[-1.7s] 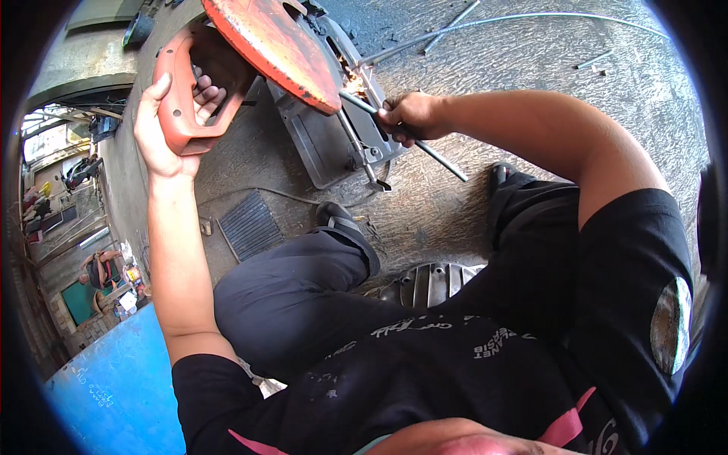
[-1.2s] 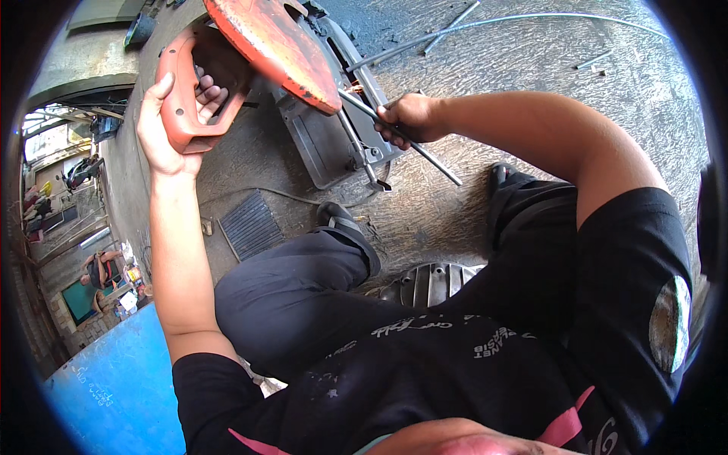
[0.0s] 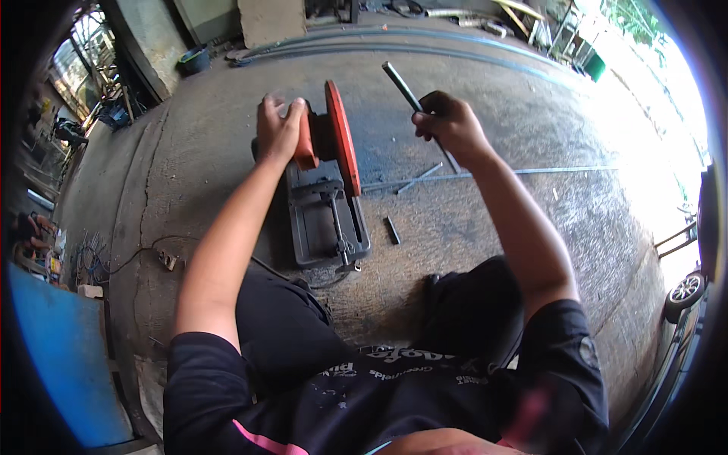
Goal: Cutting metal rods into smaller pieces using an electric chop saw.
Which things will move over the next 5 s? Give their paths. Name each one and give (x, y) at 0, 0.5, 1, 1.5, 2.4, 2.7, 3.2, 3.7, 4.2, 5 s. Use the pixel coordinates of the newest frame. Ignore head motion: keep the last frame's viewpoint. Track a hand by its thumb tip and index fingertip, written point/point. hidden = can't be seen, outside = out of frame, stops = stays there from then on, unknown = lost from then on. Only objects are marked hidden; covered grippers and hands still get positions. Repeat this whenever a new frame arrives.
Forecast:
short steel rod: (422, 115) (370, 127) (380, 129) (368, 132) (396, 124) (419, 153) (396, 178) (397, 175) (391, 181) (392, 180)
orange electric chop saw: (322, 159) (313, 209) (313, 209) (313, 209) (313, 209) (329, 162) (339, 157) (348, 158) stops
left hand: (298, 99)/(280, 93) (328, 60)/(373, 56) (378, 83)/(390, 71) (377, 84)/(372, 65) (352, 87)/(345, 84) (306, 108)/(304, 123) (302, 119)/(302, 125) stops
right hand: (415, 116)/(419, 113) (370, 115)/(366, 118) (393, 117)/(368, 107) (381, 120)/(351, 128) (392, 115)/(379, 124) (410, 146)/(408, 151) (392, 179)/(397, 179) (380, 181)/(385, 181) (375, 185)/(381, 187) (378, 186)/(380, 188)

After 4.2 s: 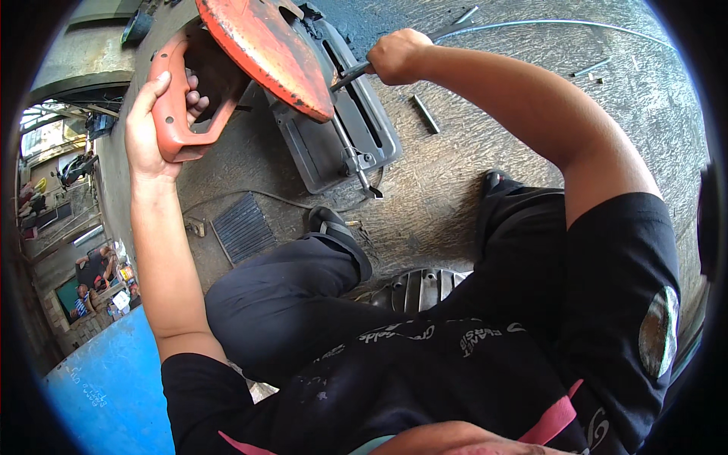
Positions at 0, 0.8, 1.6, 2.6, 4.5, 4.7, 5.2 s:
short steel rod: (398, 55) (399, 52) (399, 53) (400, 57) (392, 59) (398, 61) outside
orange electric chop saw: (282, 74) (286, 72) (286, 75) (285, 76) (285, 74) (281, 74) (229, 117)
left hand: (162, 76)/(185, 68) (161, 76)/(183, 67) (161, 76)/(183, 67) (160, 77)/(184, 67) (159, 76)/(187, 64) (160, 75)/(187, 66) (185, 55)/(210, 57)
right hand: (373, 69)/(385, 66) (379, 67)/(385, 66) (374, 68)/(383, 65) (383, 70)/(387, 69) (371, 70)/(381, 66) (379, 69)/(391, 65) (372, 4)/outside

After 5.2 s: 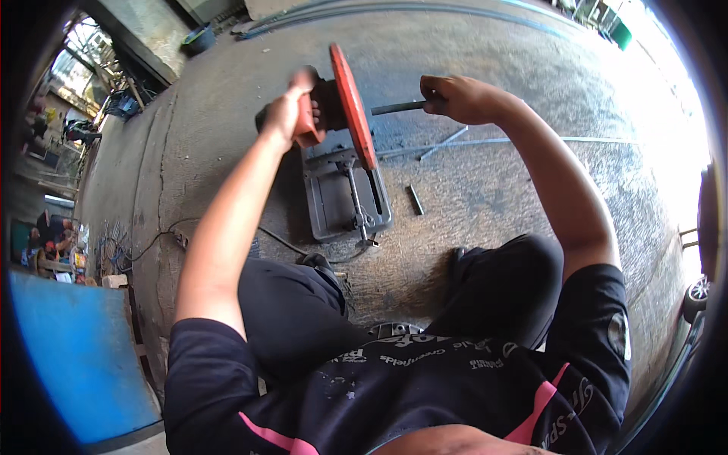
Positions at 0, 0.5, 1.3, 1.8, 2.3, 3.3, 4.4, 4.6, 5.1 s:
short steel rod: (427, 104) (390, 125) (326, 174) (308, 183) (309, 96) (280, 138) (179, 140) (132, 209) (216, 267)
orange electric chop saw: (336, 134) (316, 146) stops
left hand: (307, 86)/(313, 98) (229, 136)/(277, 82) (167, 227)/(207, 89) (156, 228)/(189, 92) (165, 223)/(194, 103) unknown
right hand: (427, 110)/(434, 100) (409, 136)/(417, 105) (367, 169)/(370, 133) (349, 163)/(350, 150) (359, 104)/(347, 81) (388, 66)/(354, 82) (189, 112)/(182, 131) (155, 194)/(158, 214) (215, 220)/(222, 227)

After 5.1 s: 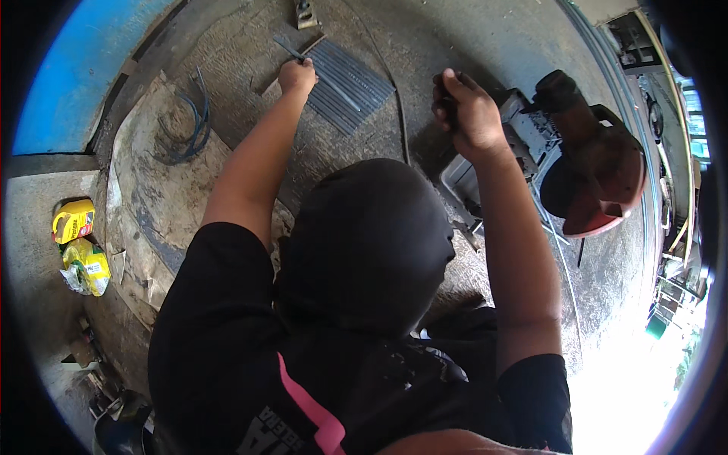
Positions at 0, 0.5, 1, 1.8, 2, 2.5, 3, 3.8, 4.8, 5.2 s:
short steel rod: (315, 73) (308, 107) (307, 110) (304, 119) (306, 118) (307, 119) (310, 115) (310, 115) (310, 115) hidden
left hand: (309, 60)/(308, 66) (317, 89)/(309, 97) (319, 94)/(301, 96) (296, 106)/(282, 112) (297, 106)/(286, 110) (306, 105)/(287, 109) (355, 143)/(326, 112) (350, 140)/(322, 114) (343, 144)/(320, 116) (283, 136)/(283, 128)
right hand: (447, 73)/(435, 83) (417, 108)/(413, 115) (423, 117)/(419, 125) (428, 131)/(424, 139) (429, 132)/(426, 139) (427, 133)/(426, 140) (427, 138)/(426, 144) (429, 139)/(427, 146) (428, 143)/(426, 151) (437, 152)/(434, 159)

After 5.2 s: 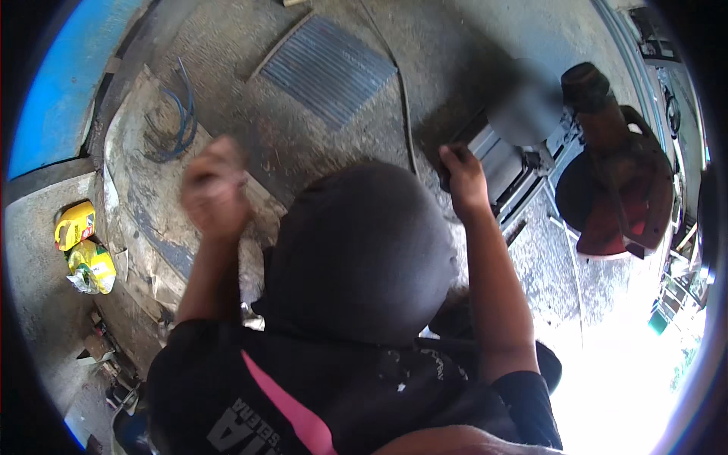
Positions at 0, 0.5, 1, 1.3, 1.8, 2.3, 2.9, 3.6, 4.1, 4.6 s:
short steel rod: hidden hidden hidden hidden hidden hidden hidden hidden (437, 70) (479, 123)
left hand: (254, 151)/(255, 140) (353, 136)/(360, 130) (588, 394)/(589, 357) (606, 335)/(605, 316) (577, 137)/(571, 134) (479, 96)/(470, 96) (465, 109)/(461, 102) (456, 104)/(453, 100) (452, 70)/(435, 75) (487, 112)/(485, 119)
right hand: (443, 148)/(440, 154) (467, 200)/(463, 201) (473, 233)/(469, 238) (497, 236)/(490, 241) (483, 211)/(478, 211) (459, 124)/(460, 126) (431, 107)/(449, 115) (430, 110)/(435, 119) (459, 124)/(467, 119) (654, 196)/(670, 194)

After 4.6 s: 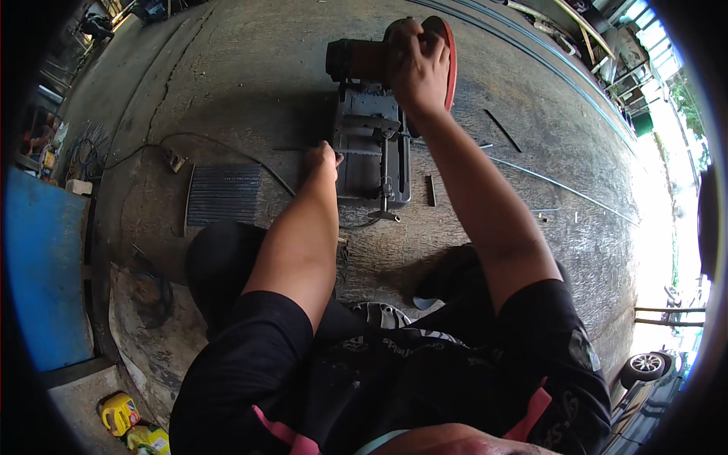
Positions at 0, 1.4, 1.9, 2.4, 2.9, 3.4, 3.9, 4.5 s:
short steel rod: (324, 150) (325, 137) (333, 129) (340, 137) (352, 140) (355, 139) stops
long steel rod: (552, 182) (552, 182) (552, 182) (552, 182) (552, 182) (552, 182) (506, 156) (507, 161)
left hand: (321, 139)/(327, 144) (310, 135)/(322, 137) (318, 123)/(327, 129) (327, 130)/(336, 136) (344, 132)/(349, 138) stops
right hand: (401, 53)/(406, 35) (353, 131)/(347, 138) (351, 131)/(344, 136) (358, 153)/(354, 157) (380, 151)/(376, 156) (441, 154)/(438, 156) (459, 148)/(455, 151) (464, 154)/(456, 150)

